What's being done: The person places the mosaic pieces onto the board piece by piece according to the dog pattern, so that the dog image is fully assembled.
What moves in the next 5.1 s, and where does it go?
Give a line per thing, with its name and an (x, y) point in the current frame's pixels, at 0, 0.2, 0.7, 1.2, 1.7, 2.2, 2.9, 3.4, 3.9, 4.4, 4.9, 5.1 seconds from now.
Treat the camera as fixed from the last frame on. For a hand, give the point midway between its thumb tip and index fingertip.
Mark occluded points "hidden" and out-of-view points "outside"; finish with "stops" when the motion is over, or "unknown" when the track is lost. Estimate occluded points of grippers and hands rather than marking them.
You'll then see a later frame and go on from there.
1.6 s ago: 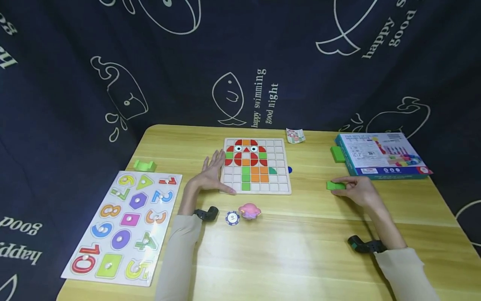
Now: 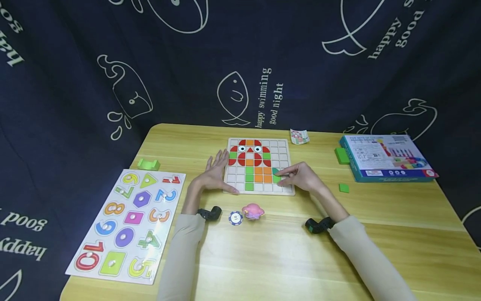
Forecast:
green square mosaic piece: (343, 188) (343, 188) (343, 188) (342, 188) (339, 190) (281, 185) stops
right hand: (283, 179) (298, 176) (352, 190) (351, 189) (345, 192) (289, 187) (282, 189) (281, 188) (283, 188) (299, 169) (303, 169) (303, 172)

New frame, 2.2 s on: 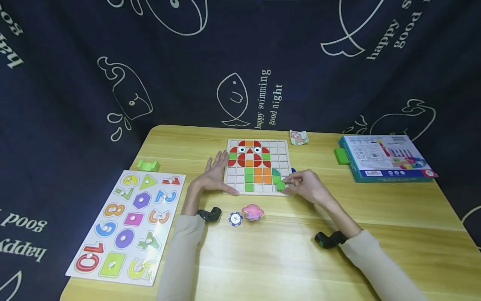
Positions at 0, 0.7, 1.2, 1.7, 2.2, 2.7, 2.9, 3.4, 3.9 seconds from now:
right hand: (289, 188) (282, 189) (281, 189) (283, 189) (298, 170) (303, 170) (303, 172) (305, 173) unknown

